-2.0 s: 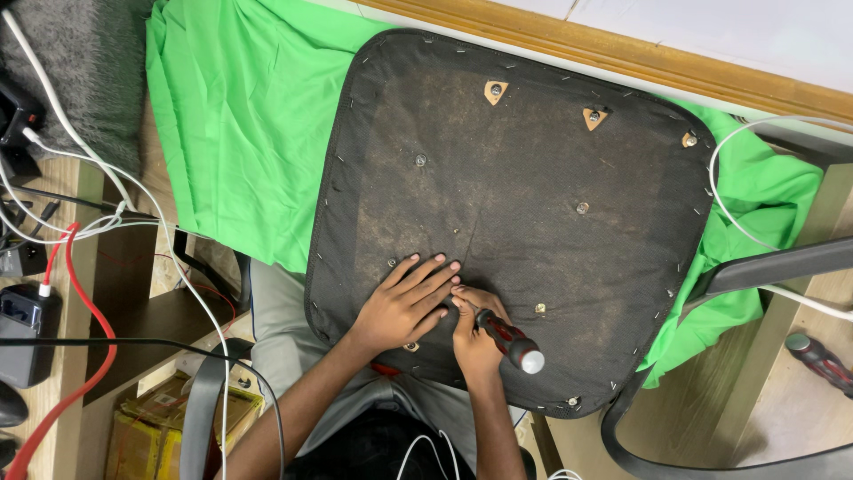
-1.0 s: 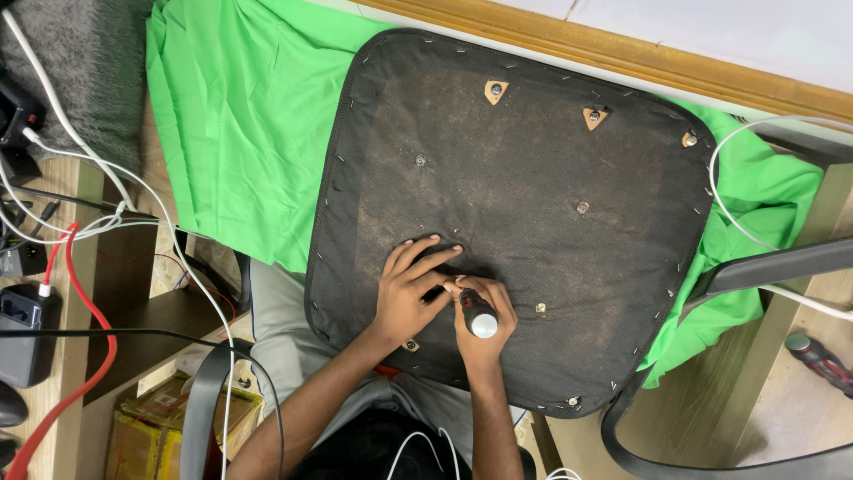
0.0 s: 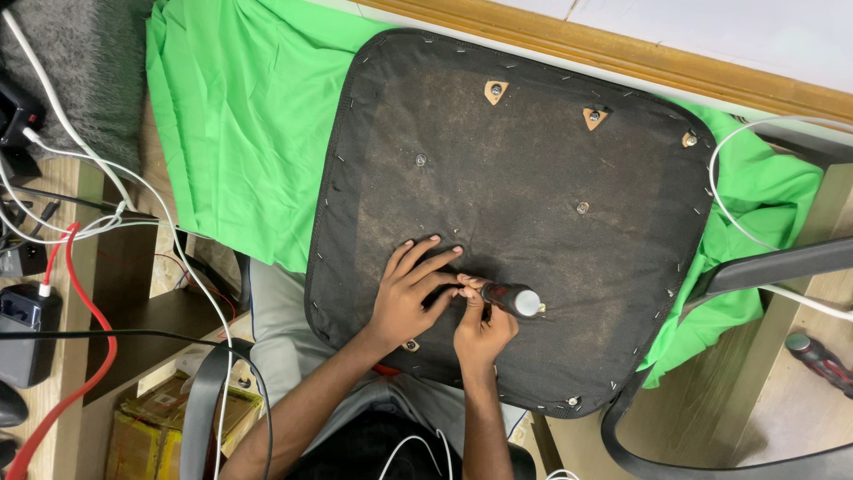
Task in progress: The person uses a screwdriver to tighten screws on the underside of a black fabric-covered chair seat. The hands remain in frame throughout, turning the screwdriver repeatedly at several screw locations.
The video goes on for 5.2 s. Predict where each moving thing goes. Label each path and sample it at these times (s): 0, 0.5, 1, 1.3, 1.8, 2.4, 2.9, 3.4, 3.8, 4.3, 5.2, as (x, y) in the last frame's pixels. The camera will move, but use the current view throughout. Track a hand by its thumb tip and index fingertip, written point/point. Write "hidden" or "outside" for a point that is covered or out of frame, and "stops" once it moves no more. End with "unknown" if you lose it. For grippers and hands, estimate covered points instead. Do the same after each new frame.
black and red screwdriver with silver cap: (501, 295) (483, 300) (478, 311) (475, 303) (483, 310) (473, 316) (481, 313) (491, 300) (504, 249) (514, 228) (508, 266)
left hand: (454, 288)/(453, 282) (454, 285)/(451, 280) (452, 291)/(449, 286) (451, 293)/(451, 286) (453, 292)/(454, 282) (445, 288)/(453, 279) (445, 288)/(453, 280) (447, 290)/(455, 278) (458, 292)/(461, 252) stops
right hand: (471, 285)/(468, 282) (469, 286)/(463, 279) (461, 287)/(463, 283) (458, 287)/(461, 282) (463, 283)/(462, 281) (462, 285)/(460, 278) (462, 284)/(463, 274) (467, 279)/(465, 275) (477, 251)/(473, 247) stops

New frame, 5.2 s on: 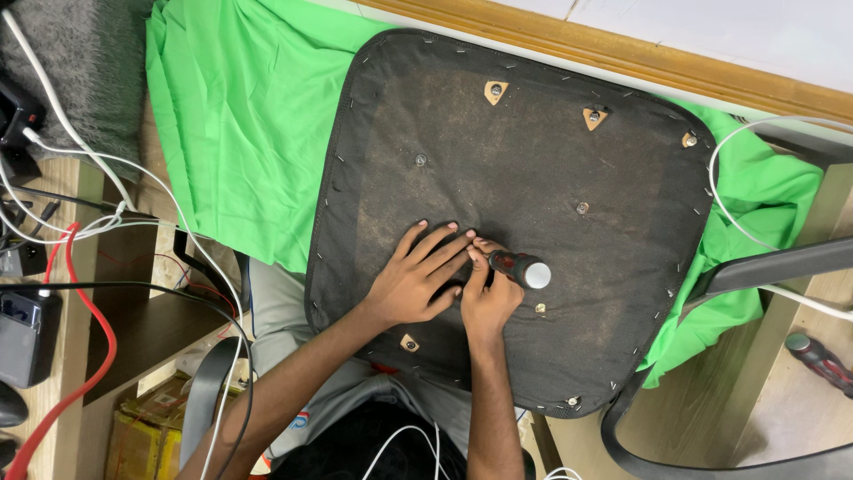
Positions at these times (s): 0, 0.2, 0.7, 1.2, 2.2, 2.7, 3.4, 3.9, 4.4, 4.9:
black and red screwdriver with silver cap: (509, 264) (504, 271) (498, 272) (506, 269) (506, 257) (499, 261) (496, 258) (495, 282) (502, 268) (510, 268)

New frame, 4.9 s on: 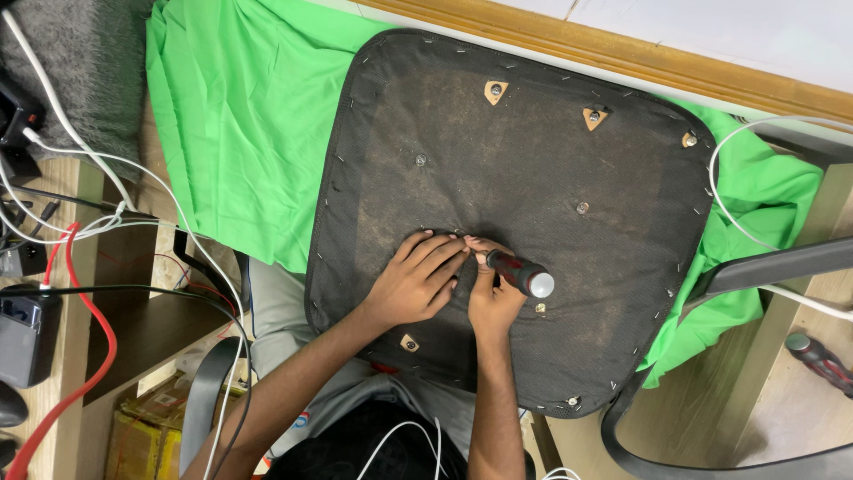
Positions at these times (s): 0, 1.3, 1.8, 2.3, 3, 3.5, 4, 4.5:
black and red screwdriver with silver cap: (510, 268) (526, 262) (493, 265) (497, 256) (508, 267) (506, 269) (490, 269) (511, 278)

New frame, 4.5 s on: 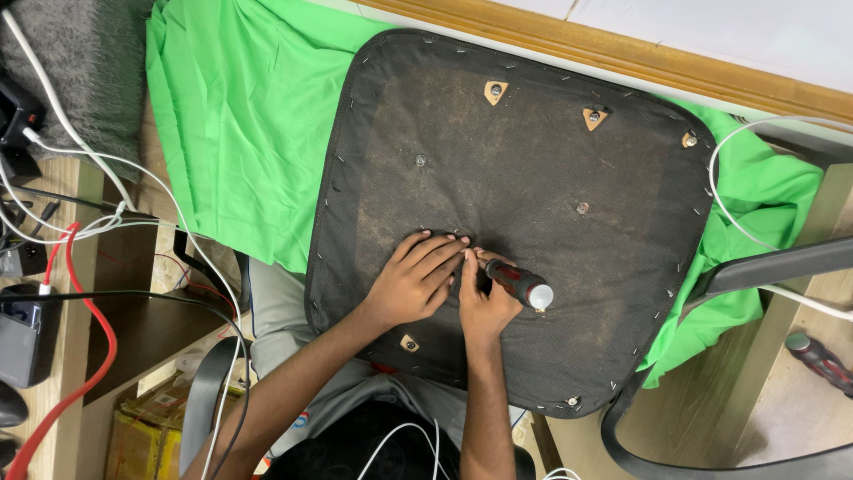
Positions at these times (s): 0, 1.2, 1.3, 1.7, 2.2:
black and red screwdriver with silver cap: (510, 279) (498, 266) stops

